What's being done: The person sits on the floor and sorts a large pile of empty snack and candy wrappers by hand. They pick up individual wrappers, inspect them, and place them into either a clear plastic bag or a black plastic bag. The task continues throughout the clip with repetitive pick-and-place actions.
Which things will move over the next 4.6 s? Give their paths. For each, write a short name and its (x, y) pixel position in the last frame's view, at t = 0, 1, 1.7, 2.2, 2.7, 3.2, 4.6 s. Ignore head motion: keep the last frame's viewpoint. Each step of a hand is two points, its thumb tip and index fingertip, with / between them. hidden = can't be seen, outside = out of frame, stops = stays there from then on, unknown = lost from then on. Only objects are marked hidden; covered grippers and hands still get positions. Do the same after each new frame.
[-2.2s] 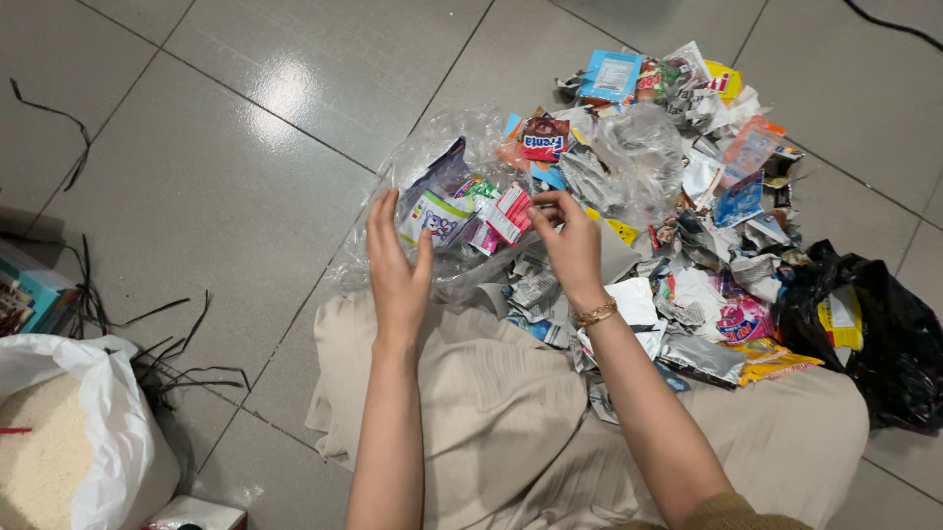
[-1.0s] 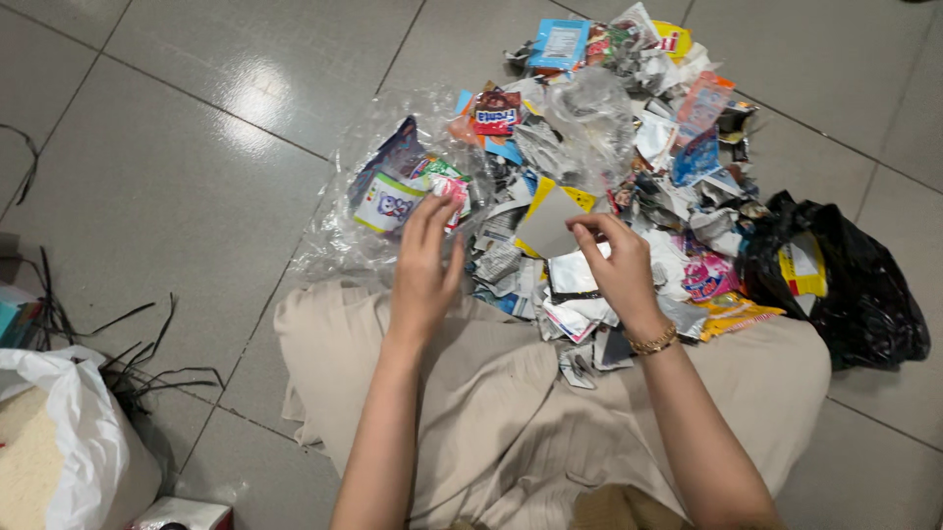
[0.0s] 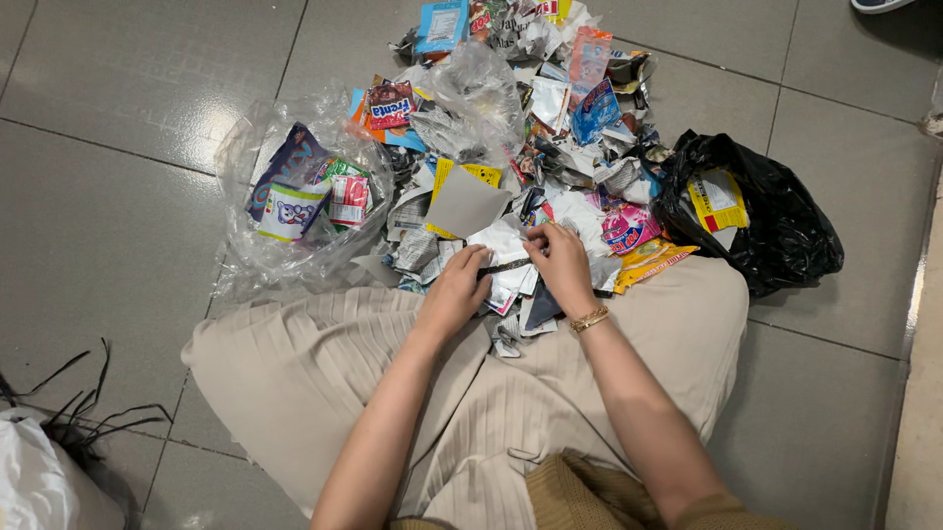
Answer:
black and gold sachet with silver back: (502, 246) (511, 247) (488, 244) (485, 243) (463, 189) (369, 188) (343, 201)
left hand: (490, 279)/(488, 251) (491, 262)/(491, 245) (455, 241)/(460, 240) (435, 245)/(438, 245) (256, 235)/(227, 210) (262, 247)/(209, 217) (246, 244)/(197, 210)
right hand: (526, 246)/(532, 237) (524, 250)/(527, 236) (525, 247)/(526, 245) (524, 243)/(524, 240) (499, 192)/(502, 182) (392, 182)/(395, 173) (348, 210)/(348, 175)

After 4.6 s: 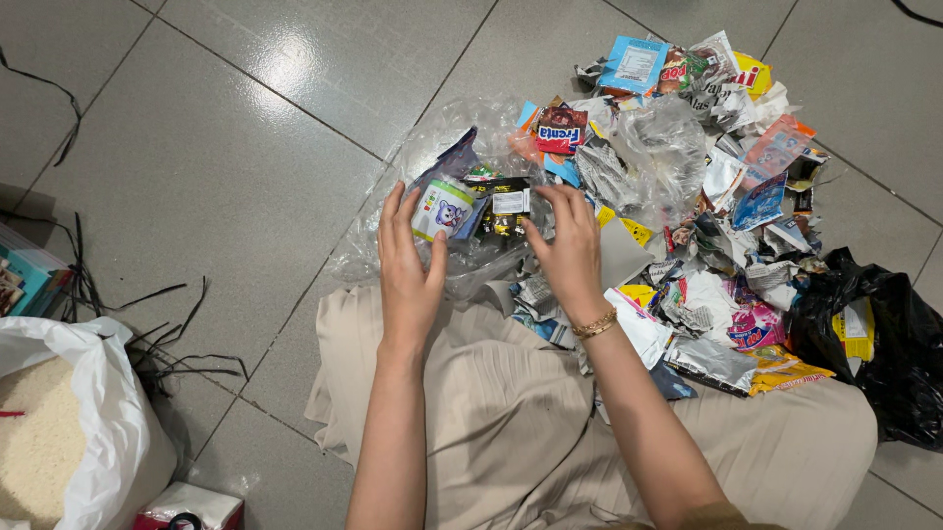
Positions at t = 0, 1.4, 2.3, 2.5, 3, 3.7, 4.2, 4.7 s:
black and gold sachet with silver back: (504, 208) hidden (499, 232) stops
pink sachet with white ring print: (638, 327) (638, 327) (638, 327) (638, 327) (645, 314) (653, 326) (639, 304) (656, 331)
left hand: (440, 234)/(412, 189) (436, 232)/(410, 190) (517, 250)/(514, 209) (590, 287)/(597, 250) (646, 338)/(634, 301) (626, 311)/(630, 299) (633, 300)/(633, 286) (653, 324)/(641, 326)
right hand: (525, 224)/(539, 191) (451, 272)/(445, 235) (606, 270)/(600, 261) (659, 294)/(655, 284) (720, 319)/(712, 310) (680, 328)/(687, 307) (689, 321)/(688, 303) (674, 322)/(682, 321)

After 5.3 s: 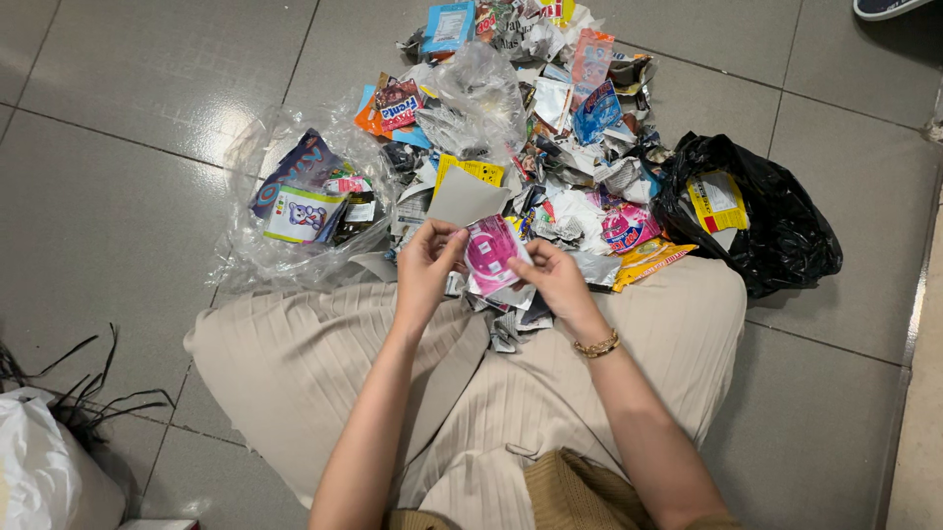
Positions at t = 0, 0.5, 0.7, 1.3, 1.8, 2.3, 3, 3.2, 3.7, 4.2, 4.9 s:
pink sachet with white ring print: (492, 253) (499, 243) (491, 238) (386, 214) (361, 213) (340, 224) (351, 221) stops
yellow Richeese carton piece with gray back: (467, 199) (467, 199) (467, 199) (467, 199) (467, 199) (467, 199) (467, 199) (467, 199) (457, 208) (451, 217) (487, 214)
left hand: (461, 235)/(461, 235) (441, 244)/(445, 241) (380, 233)/(379, 220) (242, 230)/(198, 200) (247, 228)/(211, 195) (244, 228)/(209, 194) (246, 226)/(209, 191) (251, 227)/(218, 193) (377, 235)/(367, 201) (384, 235)/(371, 201) (382, 240)/(373, 208)
right hand: (511, 262)/(511, 262) (537, 242)/(531, 240) (529, 236)/(524, 235) (412, 198)/(412, 193) (369, 185)/(370, 178) (335, 206)/(338, 196) (340, 233)/(342, 207) (384, 230)/(384, 207) (457, 231)/(476, 183) (451, 244)/(467, 187) (499, 225)/(508, 214)

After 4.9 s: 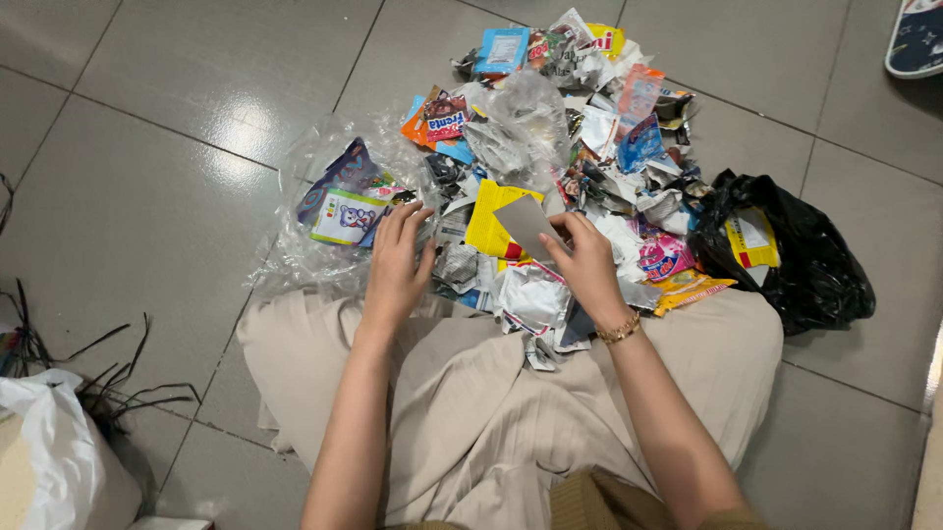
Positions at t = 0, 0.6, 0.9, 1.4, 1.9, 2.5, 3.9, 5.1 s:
yellow Richeese carton piece with gray back: (530, 227) (533, 242) (526, 256) (533, 271) (564, 261) (781, 247) (738, 251) (744, 244)
orange-yellow snack wrapper: (690, 290) (690, 290) (690, 290) (690, 290) (690, 290) (690, 290) (690, 290) (654, 248)
left hand: (432, 243)/(427, 211) (540, 271)/(525, 235) (507, 257)/(501, 259) (500, 253)/(513, 258) (510, 242)/(511, 224) (671, 251)/(674, 231) (723, 247)/(759, 203) (632, 247)/(628, 254)
right hand: (544, 238)/(553, 228) (542, 282)/(547, 259) (532, 299)/(537, 266) (566, 271)/(561, 264) (604, 273)/(603, 265) (813, 279)/(822, 271) (743, 264)/(748, 249) (747, 281)/(750, 266)

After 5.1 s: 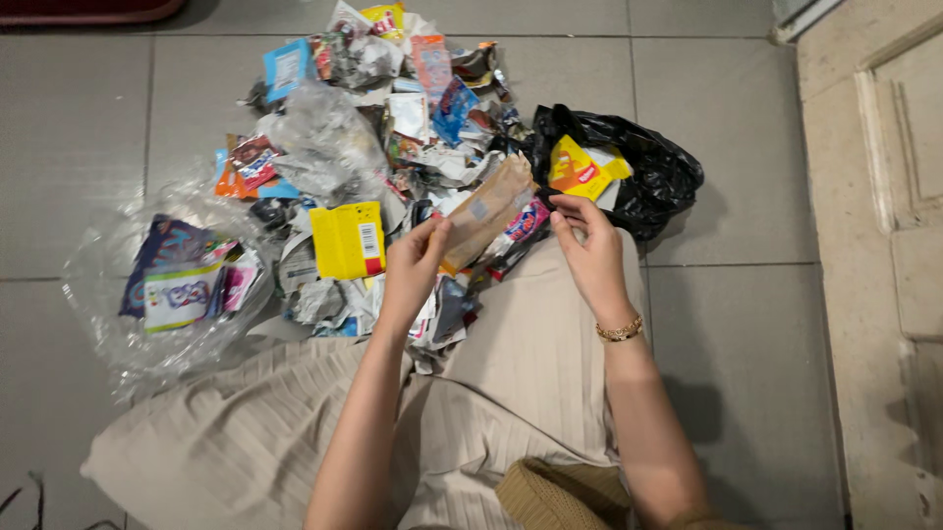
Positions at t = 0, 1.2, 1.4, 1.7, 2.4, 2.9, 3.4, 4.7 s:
orange-yellow snack wrapper: (485, 213) (402, 276) (411, 292) (406, 272) (413, 271) (399, 282) (426, 303) (332, 279)
left hand: (446, 226)/(454, 231) (376, 290)/(335, 241) (383, 283)/(372, 275) (361, 269)/(365, 265) (366, 282)/(356, 257) (347, 279)/(344, 257) (383, 295)/(376, 284) (88, 354)/(26, 345)
right hand: (553, 216)/(554, 201) (431, 270)/(430, 259) (434, 271)/(430, 269) (444, 255)/(450, 221) (441, 249)/(436, 224) (428, 265)/(423, 251) (432, 264)/(436, 262) (321, 275)/(323, 257)

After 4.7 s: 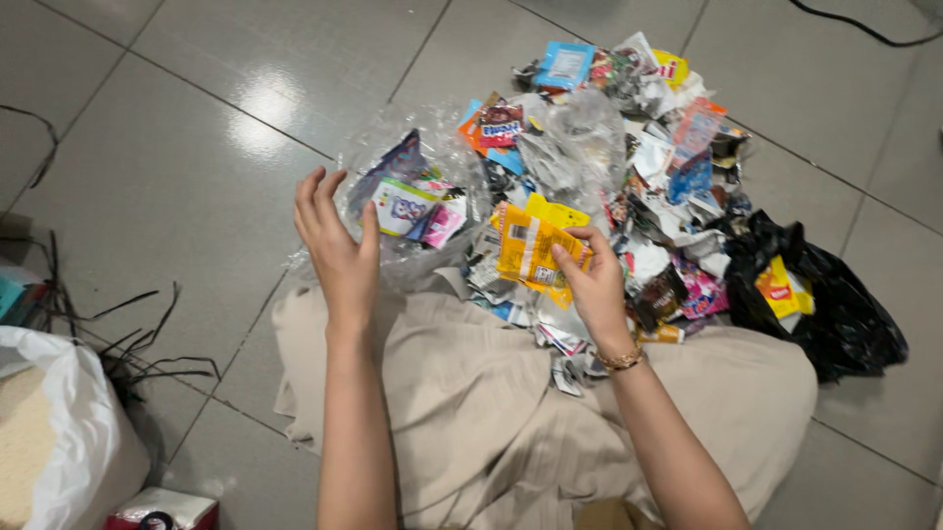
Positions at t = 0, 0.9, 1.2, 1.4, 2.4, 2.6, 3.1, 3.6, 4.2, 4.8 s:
orange-yellow snack wrapper: (542, 253) (397, 196) (405, 191) (403, 191) (392, 193) stops
magenta Pop Ice sachet with silver back: (560, 317) (560, 317) (560, 317) (560, 317) (560, 317) (560, 317) (568, 281) (578, 277) (550, 280) (549, 257)
left hand: (369, 208)/(341, 176) (347, 212)/(330, 173) (344, 204)/(341, 173) (334, 197)/(327, 166) (445, 229)/(448, 190) (492, 249)/(500, 213) (484, 246)/(495, 215) (507, 257)/(516, 223) (517, 280)/(532, 260) (517, 259)/(514, 273)
right hand: (555, 248)/(562, 234) (384, 251)/(370, 208) (378, 238)/(370, 214) (376, 233)/(368, 211) (537, 250)/(529, 241) (553, 286)/(558, 262) (568, 305)/(584, 262) (581, 273)/(587, 267) (550, 292)/(552, 267) (581, 258)/(573, 256)

